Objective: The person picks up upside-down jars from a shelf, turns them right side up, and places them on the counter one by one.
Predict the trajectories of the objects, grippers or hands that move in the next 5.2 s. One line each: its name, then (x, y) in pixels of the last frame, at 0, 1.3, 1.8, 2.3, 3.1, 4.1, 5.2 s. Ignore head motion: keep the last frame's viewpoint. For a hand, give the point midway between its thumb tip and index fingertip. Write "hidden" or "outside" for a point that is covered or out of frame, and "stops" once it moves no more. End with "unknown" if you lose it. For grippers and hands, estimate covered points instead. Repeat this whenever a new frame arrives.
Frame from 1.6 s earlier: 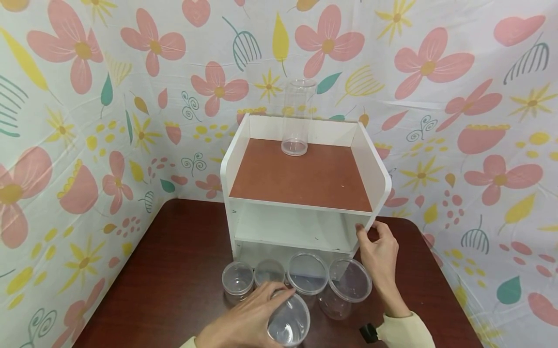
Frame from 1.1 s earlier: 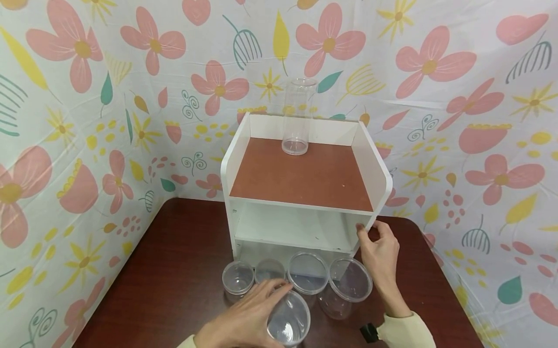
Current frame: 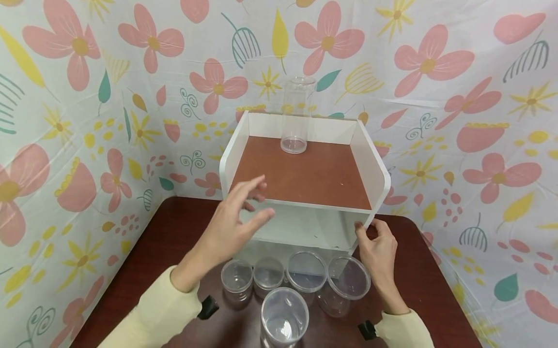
tall clear plastic jar with lid: (296, 115) (296, 115) (298, 115) (297, 114) (298, 115) (280, 122) (278, 187)
left hand: (278, 194) (295, 99) (299, 91) (306, 90) (307, 87) (282, 105) (273, 160)

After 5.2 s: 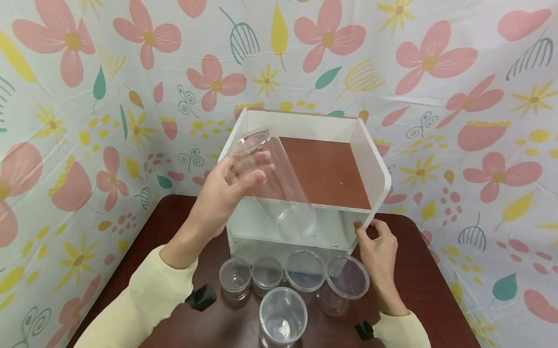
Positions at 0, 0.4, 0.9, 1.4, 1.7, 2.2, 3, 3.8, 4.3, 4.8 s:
tall clear plastic jar with lid: (276, 188) (275, 211) (282, 232) (283, 241) (284, 242) (286, 245) (289, 250) (300, 255) (318, 255) (345, 258)
left hand: (271, 160) (272, 182) (276, 205) (277, 212) (272, 217) (272, 224) (273, 233) (263, 231) (246, 228) (235, 220)
right hand: (369, 222) (369, 222) (369, 223) (371, 237) (355, 247) (334, 258) (323, 264) (337, 266) (363, 255) (388, 253)

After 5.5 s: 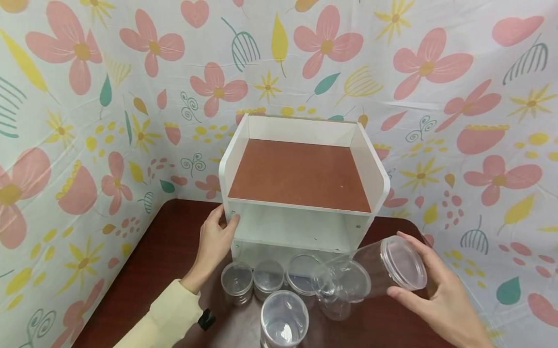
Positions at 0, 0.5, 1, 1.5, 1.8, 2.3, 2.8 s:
tall clear plastic jar with lid: (369, 272) (360, 287) (345, 301) (331, 310) (327, 314) (326, 316) (326, 319)
right hand: (404, 262) (383, 280) (360, 292) (340, 300) (335, 304) (333, 307) (333, 309)

